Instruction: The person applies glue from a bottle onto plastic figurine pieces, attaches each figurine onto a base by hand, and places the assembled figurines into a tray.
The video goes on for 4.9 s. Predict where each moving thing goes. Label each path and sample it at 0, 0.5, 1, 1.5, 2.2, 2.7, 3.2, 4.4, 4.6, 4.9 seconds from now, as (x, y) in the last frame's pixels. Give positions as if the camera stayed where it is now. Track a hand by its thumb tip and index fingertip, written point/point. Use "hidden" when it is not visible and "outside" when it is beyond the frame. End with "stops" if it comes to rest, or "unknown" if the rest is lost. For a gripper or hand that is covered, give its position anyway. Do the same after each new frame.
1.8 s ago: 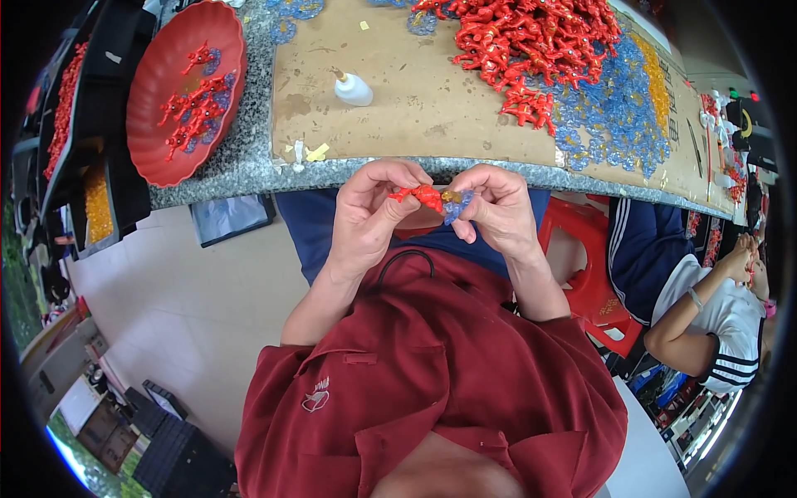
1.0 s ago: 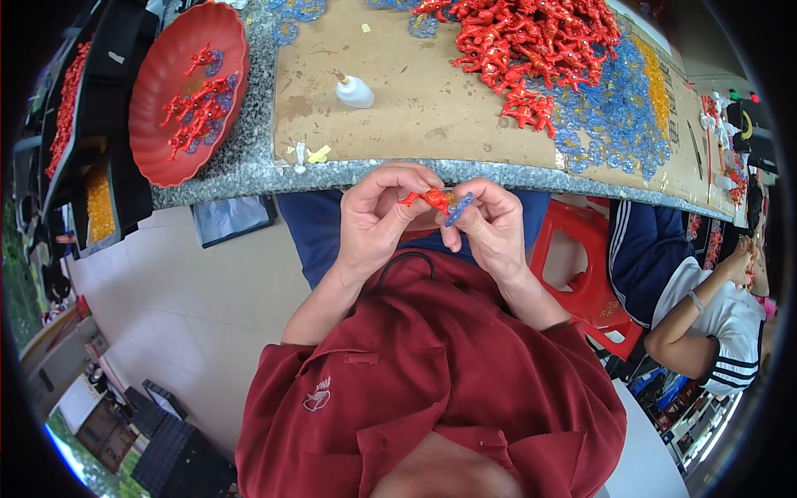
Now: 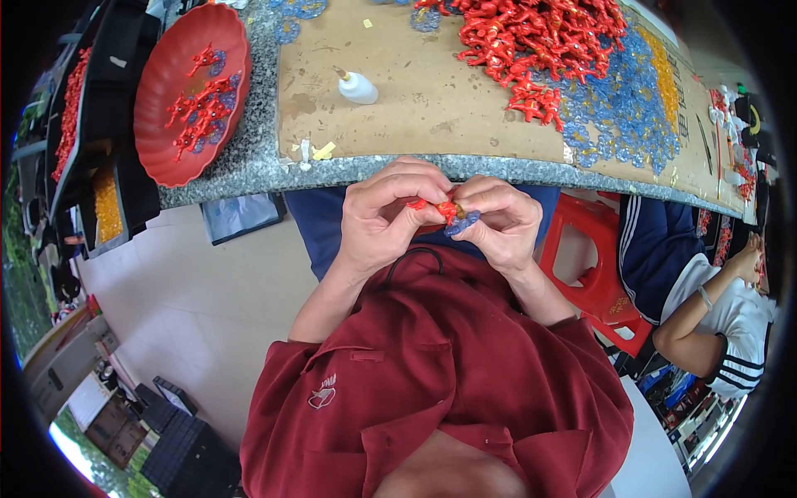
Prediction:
white glue bottle: (357, 87) (357, 87) (357, 87) (357, 87) (404, 95) (422, 100) (438, 106) (490, 166) (490, 178) (476, 179)
red plastic figurine: (441, 210) (161, 145) (186, 143) (193, 127) (193, 136) stops
translucent blue base: (462, 224) (186, 137) (210, 150) (218, 128) hidden hidden hidden (200, 146) stops
left hand: (446, 213)/(441, 198) (174, 147)/(157, 144) (194, 144)/(182, 139) (215, 120)/(194, 116) (314, 17)/outside outside outside (370, 156)/(385, 133) (360, 157)/(381, 130) (361, 155)/(384, 139)
right hand: (450, 233)/(463, 209) (446, 138)/(453, 104) (415, 112)/(416, 87) (404, 108)/(403, 84) (406, 114)/(413, 83) unknown

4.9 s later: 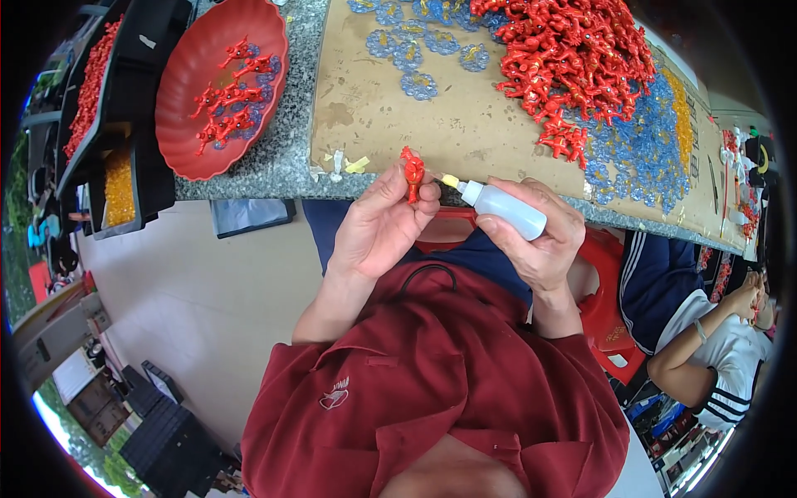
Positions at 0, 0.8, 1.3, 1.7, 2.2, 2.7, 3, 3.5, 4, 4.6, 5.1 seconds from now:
white glue bottle: (504, 209) (507, 214) (482, 151) (395, 126) stops
red plastic figurine: (412, 173) (419, 171) (405, 177) (384, 185) (422, 195) (462, 208) (462, 213) (473, 217) (461, 230) (464, 233) (201, 143)
translucent blue base: (418, 85) (418, 85) (418, 85) (418, 85) (456, 134) (496, 213) (494, 226) (493, 235) (478, 252) (480, 250) (219, 152)
left hand: (391, 171)/(414, 158) (398, 172)/(422, 155) (387, 177)/(410, 159) (366, 187)/(382, 166) (405, 198)/(423, 177) (449, 211)/(467, 195) (453, 217)/(455, 197) (466, 224)/(469, 204) (458, 242)/(460, 224) (469, 242)/(472, 225) (210, 152)/(196, 137)
right hand: (479, 219)/(497, 180) (480, 227)/(498, 187) (466, 165)/(475, 132) (429, 129)/(423, 103) (477, 144)/(473, 127) (502, 223)/(497, 195) (490, 237)/(487, 204) (489, 240)/(486, 210) (480, 257)/(489, 236) (481, 253)/(489, 232) (476, 189)/(480, 160)

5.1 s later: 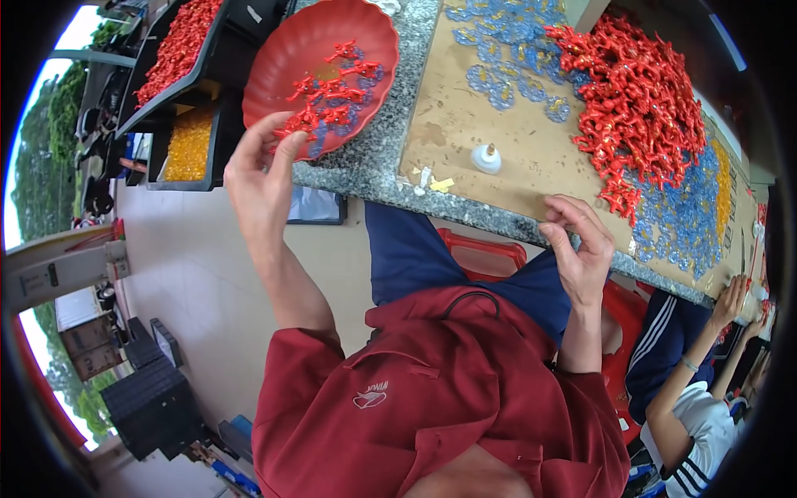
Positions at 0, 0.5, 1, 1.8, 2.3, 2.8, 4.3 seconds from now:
white glue bottle: (486, 158) (486, 158) (491, 157) (624, 196) (583, 195) (586, 241) (584, 239)
red plastic figurine: hidden hidden hidden (572, 149) (524, 205) (505, 189) (512, 190)
left hand: (307, 135)/(294, 117) (307, 131)/(298, 118) (425, 119)/(427, 108) (562, 153)/(561, 140) (528, 209)/(531, 190) (485, 174)/(510, 183) (492, 177)/(527, 182)
right hand: (541, 227)/(549, 201) (537, 205)/(540, 184) (487, 177)/(499, 147) (600, 198)/(614, 178) (563, 205)/(569, 179) (556, 245)/(581, 215) (557, 243)/(579, 216)

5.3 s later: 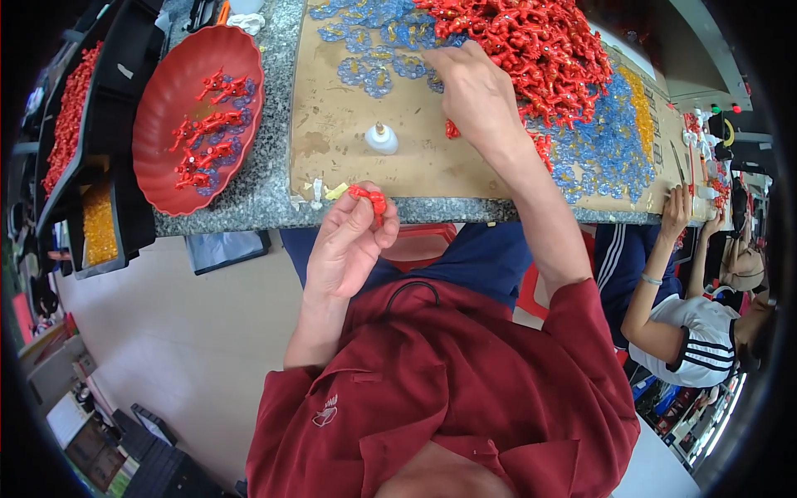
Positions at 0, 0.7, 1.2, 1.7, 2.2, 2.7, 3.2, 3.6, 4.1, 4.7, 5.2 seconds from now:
white glue bottle: (381, 138) (381, 138) (381, 138) (381, 138) (381, 138) (381, 138) (381, 138) (381, 138) (396, 148) (498, 180) (513, 198)
red plastic figurine: (370, 199) (434, 199) (445, 218) (452, 224) (447, 239) (449, 241) (356, 213) (178, 98) (192, 104) stops
translucent blue base: (437, 80) (468, 205) (474, 230) (472, 236) (464, 252) (468, 253) (382, 220) (193, 107) hidden hidden hidden
translucent blue base: (377, 83) (377, 83) (377, 83) (377, 83) (377, 83) (377, 83) (377, 83) (377, 83) (375, 83) (403, 140) (394, 156)
left hand: (356, 202)/(370, 189) (425, 202)/(437, 188) (446, 225)/(443, 204) (449, 231)/(451, 214) (449, 254)/(447, 230) (456, 255)/(458, 238) (336, 218)/(349, 196) (182, 96)/(173, 86) (367, 83)/(357, 70) (396, 144)/(396, 126) (393, 156)/(386, 139)
right hand: (454, 75)/(436, 55) (476, 220)/(469, 194) (475, 240)/(471, 212) (471, 244)/(470, 217) (466, 253)/(475, 233) (466, 257)/(473, 238) (458, 232)/(466, 199) (441, 185)/(446, 157) (397, 164)/(404, 131) (473, 194)/(486, 158) (491, 208)/(505, 175)

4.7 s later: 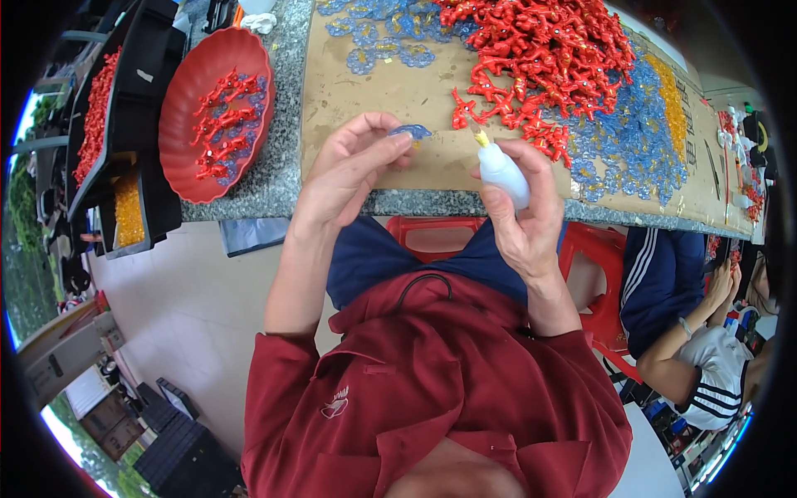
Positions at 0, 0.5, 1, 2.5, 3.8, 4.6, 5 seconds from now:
white glue bottle: (502, 174) (518, 195) (550, 190) hidden (381, 107) stops
red plastic figurine: (463, 112) (463, 112) (465, 108) (415, 189) (383, 195) (428, 213) (435, 216)
translucent blue base: (408, 132) (402, 148) hidden (425, 133) (429, 132) (461, 221) (458, 227)
left hand: (400, 136)/(403, 118) (400, 148)/(395, 131) (470, 120)/(459, 80) (396, 187)/(431, 170) (371, 195)/(393, 174) (418, 215)/(423, 201) (426, 215)/(430, 203)
right hand: (477, 189)/(492, 151) (496, 204)/(512, 169) (526, 197)/(544, 165) unknown

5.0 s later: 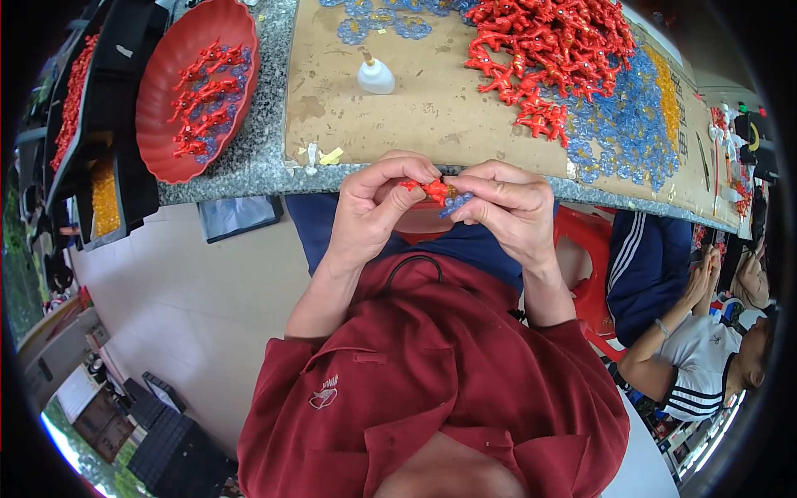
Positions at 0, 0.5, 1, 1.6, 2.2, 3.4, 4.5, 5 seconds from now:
white glue bottle: (375, 76) (375, 76) (375, 76) (375, 76) (375, 76) (534, 118) (511, 174) hidden
red plastic figurine: (432, 190) (429, 208) (436, 212) (443, 207) (163, 39) (197, 37) stops
translucent blue base: (455, 204) (446, 226) (453, 230) (459, 223) (184, 38) (212, 36) stops
red plastic figurine: hidden hidden hidden hidden hidden (456, 68) (411, 144) (415, 148)
left hand: (421, 190)/(426, 178) (426, 215)/(426, 202) (440, 215)/(439, 203) (434, 211)/(438, 197) (184, 30)/(172, 25) (440, 72)/(436, 52) (396, 141)/(411, 109) (402, 146)/(415, 110)
right hand: (458, 208)/(449, 182) (444, 231)/(456, 205) (449, 235)/(460, 211) (448, 226)/(458, 203) (432, 144)/(433, 113) (508, 128)/(524, 106) (478, 185)/(501, 147) unknown

